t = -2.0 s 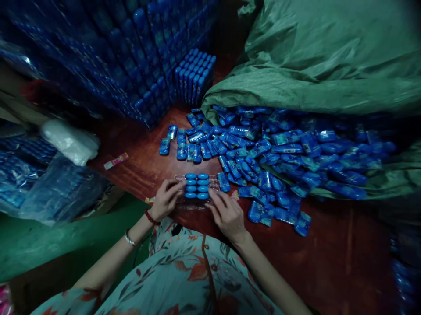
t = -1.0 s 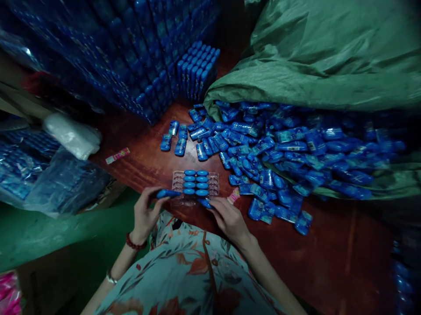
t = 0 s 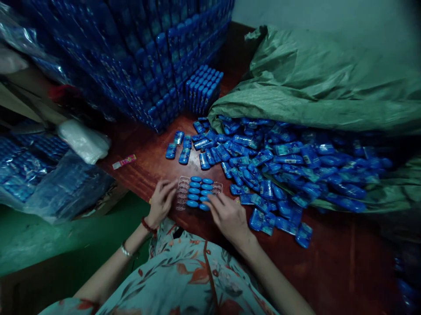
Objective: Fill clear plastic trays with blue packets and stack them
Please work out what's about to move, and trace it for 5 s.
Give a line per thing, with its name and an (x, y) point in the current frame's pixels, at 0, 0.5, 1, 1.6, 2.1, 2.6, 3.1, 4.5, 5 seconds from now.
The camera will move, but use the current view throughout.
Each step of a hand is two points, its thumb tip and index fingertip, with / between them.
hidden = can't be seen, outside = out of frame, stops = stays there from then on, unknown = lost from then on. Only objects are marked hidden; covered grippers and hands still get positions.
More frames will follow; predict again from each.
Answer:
blue packet: hidden (195, 153) (184, 160) (188, 215) (195, 206) (193, 215) stops
blue packet: hidden (213, 153) (217, 156) (205, 214) (207, 209) (206, 219) stops
blue packet: hidden hidden hidden (183, 157) (183, 157) (183, 156) (178, 167) hidden hidden
blue packet: hidden hidden hidden (236, 190) (236, 190) (235, 189) (234, 183) (222, 189) (223, 189)
left hand: (175, 188)/(180, 179) (204, 170)/(208, 153) (188, 165)/(189, 154) (183, 220)/(192, 211) (189, 219)/(199, 213) (183, 169)/(181, 162) (179, 169)/(180, 162) (188, 184)/(196, 184) (186, 185)/(194, 183)
right hand: (207, 200)/(206, 194) (211, 162)/(207, 152) (220, 162)/(218, 155) (216, 220)/(203, 212) (204, 222)/(199, 216) (235, 191)/(233, 183) (236, 186)/(234, 180) (224, 190)/(220, 186) (223, 179)/(222, 183)

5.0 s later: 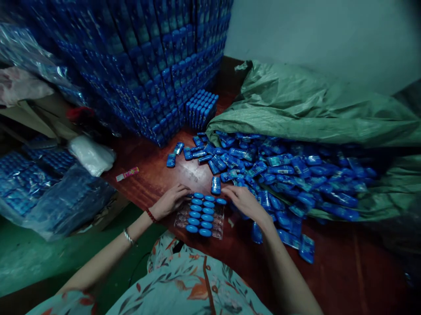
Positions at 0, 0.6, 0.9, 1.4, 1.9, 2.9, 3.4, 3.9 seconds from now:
blue packet: (171, 160) (173, 162) (161, 196) (181, 199) (187, 196) stops
blue packet: hidden (231, 181) (235, 215) (220, 208) (221, 203) stops
blue packet: hidden hidden hidden hidden hidden (172, 174) (181, 208) hidden
blue packet: hidden hidden hidden hidden (237, 203) (225, 215) (218, 211) (221, 212)
left hand: (186, 196)/(193, 194) (173, 166)/(172, 161) (158, 200)/(154, 194) (180, 205)/(190, 199) (184, 202)/(193, 194) (171, 180)/(174, 172) (177, 214)/(186, 206) (182, 212)/(194, 206)
right hand: (222, 190)/(220, 194) (231, 185)/(230, 180) (238, 218)/(240, 211) (225, 211)/(220, 208) (236, 213)/(229, 202) (230, 221)/(225, 212) (223, 215)/(215, 208) (227, 222)/(223, 209)

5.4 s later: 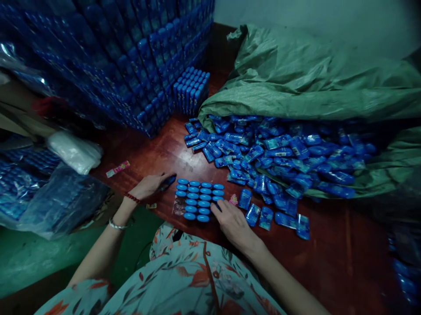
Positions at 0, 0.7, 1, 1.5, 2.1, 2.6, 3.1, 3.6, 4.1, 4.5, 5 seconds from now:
clear plastic tray: (198, 202) (198, 202) (198, 202) (198, 202) (198, 202) (196, 195) (199, 192) stops
blue packet: (167, 182) (177, 198) stops
blue packet: hidden hidden hidden (202, 140) (148, 189) (175, 202) (177, 197) (179, 194) (179, 193) hidden hidden
blue packet: (245, 199) (245, 199) (245, 199) (240, 195) (218, 212) (214, 210) (214, 209) (215, 205) stops
blue packet: hidden hidden hidden hidden hidden hidden hidden hidden hidden (235, 172) (239, 183)
left hand: (167, 183)/(174, 173) (177, 204)/(184, 200) (175, 205)/(185, 198) (202, 149)/(205, 143) (146, 191)/(141, 186) (172, 207)/(181, 199) (173, 203)/(182, 196) (172, 199)/(183, 193) (173, 200)/(185, 195) (204, 174)/(208, 170) (222, 163)/(228, 160)
right hand: (220, 210)/(210, 205) (225, 211)/(213, 200) (236, 205)/(234, 193) (238, 198)/(239, 191) (225, 217)/(215, 214) (220, 212)/(210, 207) (220, 210)/(211, 205) (220, 206)/(211, 201) (220, 205)/(210, 201) (239, 179)/(235, 169) (239, 188)/(241, 178)

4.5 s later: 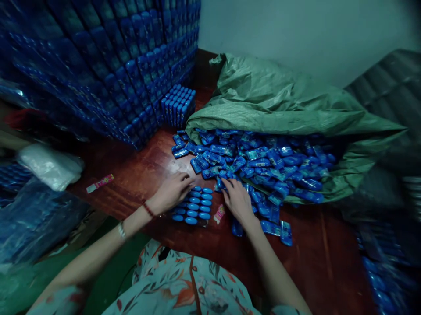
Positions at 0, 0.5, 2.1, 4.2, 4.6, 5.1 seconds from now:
clear plastic tray: (189, 205) (189, 205) (187, 206) (178, 86) stops
blue packet: (221, 183) (226, 194) (203, 223) hidden hidden hidden
blue packet: hidden (218, 172) (166, 216) hidden hidden hidden
left hand: (191, 186)/(195, 182) (209, 175)/(214, 171) (167, 226)/(170, 226) (180, 114)/(158, 104) (185, 143)/(185, 138) (191, 165)/(192, 155)
right hand: (225, 190)/(221, 181) (226, 199)/(227, 189) (205, 230)/(201, 218) unknown

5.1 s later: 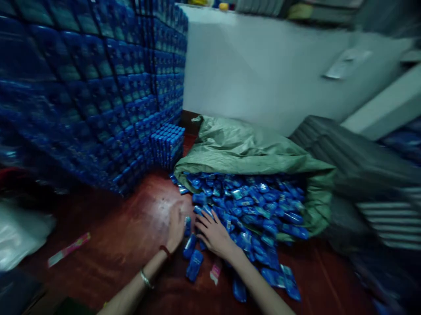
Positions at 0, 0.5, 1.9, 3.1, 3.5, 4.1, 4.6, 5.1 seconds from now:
stack of empty clear trays: hidden outside (260, 225) (193, 247) (161, 254) (127, 264) (120, 269) (114, 274)
stack of empty clear trays: hidden outside (316, 243) (335, 284) stops
clear plastic tray: hidden hidden hidden hidden hidden hidden (154, 217) (159, 209)
right hand: (197, 235)/(192, 223) (397, 223)/outside (282, 266)/(292, 256) (191, 285)/(188, 284) (162, 301)/(161, 302) (138, 281)/(134, 284) (143, 239)/(143, 242) (129, 307)/(129, 301)

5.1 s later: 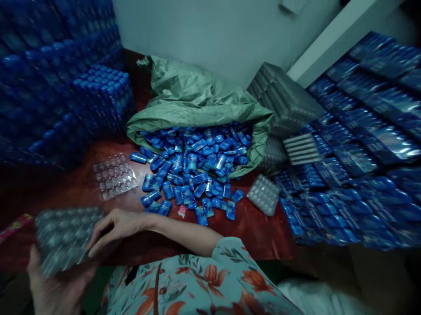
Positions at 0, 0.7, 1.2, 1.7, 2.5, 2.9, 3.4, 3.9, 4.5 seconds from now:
stack of empty clear trays: (68, 238) (37, 266) (30, 267) (11, 235) outside stops
clear plastic tray: hidden (70, 202) (84, 191) stops
clear plastic tray: hidden hidden hidden (76, 223) (110, 232) (128, 224) (132, 232) (154, 237) (152, 238)
blue packet: hidden hidden hidden hidden (144, 200) (144, 200) (151, 198) (157, 201) (152, 208)
left hand: (43, 244)/(68, 223) outside/(27, 252) (7, 285)/(29, 265) outside (131, 234)/(126, 217) (150, 234)/(144, 213) (132, 214)/(133, 205) (142, 230)/(133, 225) (157, 198)/(155, 195)
right hand: (92, 255)/(92, 251) (74, 218)/(69, 222) (45, 299)/(50, 294) (99, 225)/(88, 232) (155, 210)/(144, 207) (171, 204)/(165, 204) (160, 199)/(152, 193) (168, 201)/(163, 193) (165, 214)/(156, 212)

